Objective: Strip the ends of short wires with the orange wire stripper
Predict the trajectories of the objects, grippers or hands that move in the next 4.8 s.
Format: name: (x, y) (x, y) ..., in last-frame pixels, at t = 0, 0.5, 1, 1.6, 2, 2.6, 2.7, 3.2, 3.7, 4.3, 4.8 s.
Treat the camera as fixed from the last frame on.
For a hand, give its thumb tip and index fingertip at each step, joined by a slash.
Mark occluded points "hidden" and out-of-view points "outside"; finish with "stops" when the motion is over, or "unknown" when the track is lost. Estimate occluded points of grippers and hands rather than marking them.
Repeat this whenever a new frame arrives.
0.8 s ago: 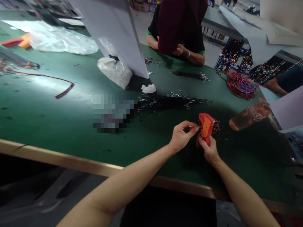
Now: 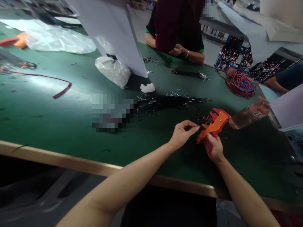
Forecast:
orange and red wire stripper: (214, 126) (213, 126) (201, 132) (200, 132) (202, 131) (199, 131) (200, 131) (207, 126) (202, 131) (200, 133) (203, 131)
short wire: (200, 127) (193, 119) (186, 112) (188, 115) (189, 116) (189, 115) (189, 115) (186, 112) (186, 112) (189, 116) (190, 116)
left hand: (200, 128)/(197, 128) (193, 118)/(190, 120) (187, 111)/(184, 113) (189, 114)/(185, 115) (189, 114)/(186, 116) (190, 114)/(186, 116) (189, 114)/(185, 115) (186, 111)/(182, 114) (186, 111)/(183, 114) (189, 114)/(185, 116) (191, 116)/(187, 117)
right hand: (208, 134)/(204, 130) (206, 135)/(202, 130) (198, 145)/(192, 137) (196, 144)/(192, 140) (196, 142)/(195, 143) (195, 142)/(197, 145) (196, 143)/(195, 143) (200, 137)/(201, 131) (201, 144)/(194, 137) (198, 145)/(192, 141) (197, 143)/(198, 148)

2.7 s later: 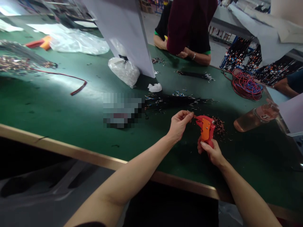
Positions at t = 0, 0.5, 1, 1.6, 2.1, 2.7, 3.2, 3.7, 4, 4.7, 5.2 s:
orange and red wire stripper: (206, 131) (213, 127) (208, 132) (206, 133) (208, 131) (209, 130) (201, 131) (197, 141) (197, 141) (197, 141) (192, 141)
short wire: (195, 115) (192, 112) (192, 112) (195, 116) (196, 116) (195, 116) (189, 109) (200, 120) (206, 130) (223, 127) hidden
left hand: (195, 114)/(191, 115) (192, 111)/(188, 114) (193, 111)/(189, 114) (195, 115)/(191, 116) (197, 116)/(192, 117) (197, 115)/(191, 115) (190, 110)/(184, 110) (200, 122)/(197, 121) (205, 130)/(204, 129) (193, 114)/(187, 114) (191, 111)/(186, 112)
right hand: (200, 143)/(199, 143) (204, 138)/(205, 132) (206, 145)/(199, 137) (203, 145)/(197, 141) (202, 143)/(203, 148) (205, 143)/(200, 140) (201, 140)/(204, 129) (204, 137)/(203, 131) (210, 133)/(208, 134) (223, 126)/(221, 128) (198, 147)/(198, 136)

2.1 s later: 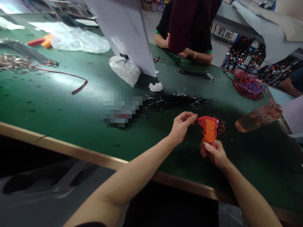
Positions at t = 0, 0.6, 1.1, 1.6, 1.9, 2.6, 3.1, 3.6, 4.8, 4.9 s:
orange and red wire stripper: (210, 132) (211, 131) (203, 131) (199, 142) (199, 142) (199, 142) (194, 141) (202, 131) (213, 127) (214, 128)
short wire: (197, 117) (197, 116) (191, 109) (202, 121) (208, 130) (224, 127) hidden hidden hidden hidden
short wire: hidden hidden hidden hidden hidden hidden (191, 111) (186, 107) (206, 127) (206, 127)
left hand: (198, 116)/(194, 117) (199, 116)/(193, 116) (192, 110)/(186, 110) (201, 122)/(199, 121) (207, 130)/(205, 129) (195, 114)/(189, 114) (192, 111)/(187, 112) (186, 106)/(183, 109) (207, 128)/(202, 127) (206, 128)/(202, 127)
right hand: (204, 144)/(204, 149) (207, 143)/(201, 140) (203, 141)/(205, 130) (205, 138)/(205, 131) (212, 134)/(209, 134) (225, 126)/(222, 128) (199, 148)/(199, 136) (207, 137)/(204, 129) (206, 140)/(205, 133) (206, 140)/(204, 134)

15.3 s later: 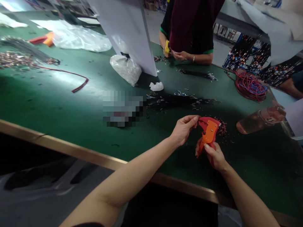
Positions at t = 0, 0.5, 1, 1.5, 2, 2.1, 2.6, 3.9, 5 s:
orange and red wire stripper: (209, 134) (211, 134) (215, 131) (192, 142) (201, 143) (201, 143) (201, 143) (214, 128) (214, 130)
short wire: (199, 118) (200, 119) (196, 114) (196, 112) (210, 132) (210, 133) (221, 126) hidden hidden
short wire: hidden hidden hidden hidden hidden hidden hidden (199, 118) (207, 129)
left hand: (200, 118)/(198, 118) (201, 119)/(198, 120) (197, 114)/(194, 116) (196, 114)/(194, 116) (209, 133)/(209, 134) (209, 133)/(209, 135) (197, 117)/(196, 120) (201, 118)/(198, 122) (206, 129)/(207, 131)
right hand: (204, 146)/(199, 145) (204, 145)/(203, 151) (212, 140)/(205, 138) (198, 149)/(198, 137) (212, 136)/(209, 136) (213, 136)/(209, 138) (221, 129)/(222, 125) (209, 138)/(204, 136) (205, 140)/(204, 142)

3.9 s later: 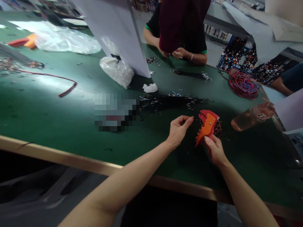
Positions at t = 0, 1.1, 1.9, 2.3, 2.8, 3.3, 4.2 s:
orange and red wire stripper: (207, 127) (208, 129) (208, 128) (209, 129) (209, 130) (208, 129) (214, 133)
short wire: (194, 118) (202, 128) (202, 129) (203, 129) (205, 131) (205, 131) (185, 105)
left hand: (195, 118)/(192, 121) (201, 128)/(202, 130) (202, 130)/(203, 131) (201, 130)/(202, 131) (203, 133)/(204, 134) (203, 132)/(204, 134) (185, 104)/(184, 107)
right hand: (204, 137)/(199, 135) (200, 139)/(199, 141) (201, 140)/(199, 139) (203, 141)/(199, 138) (203, 140)/(200, 141) (203, 138)/(203, 149) (202, 139)/(202, 133)

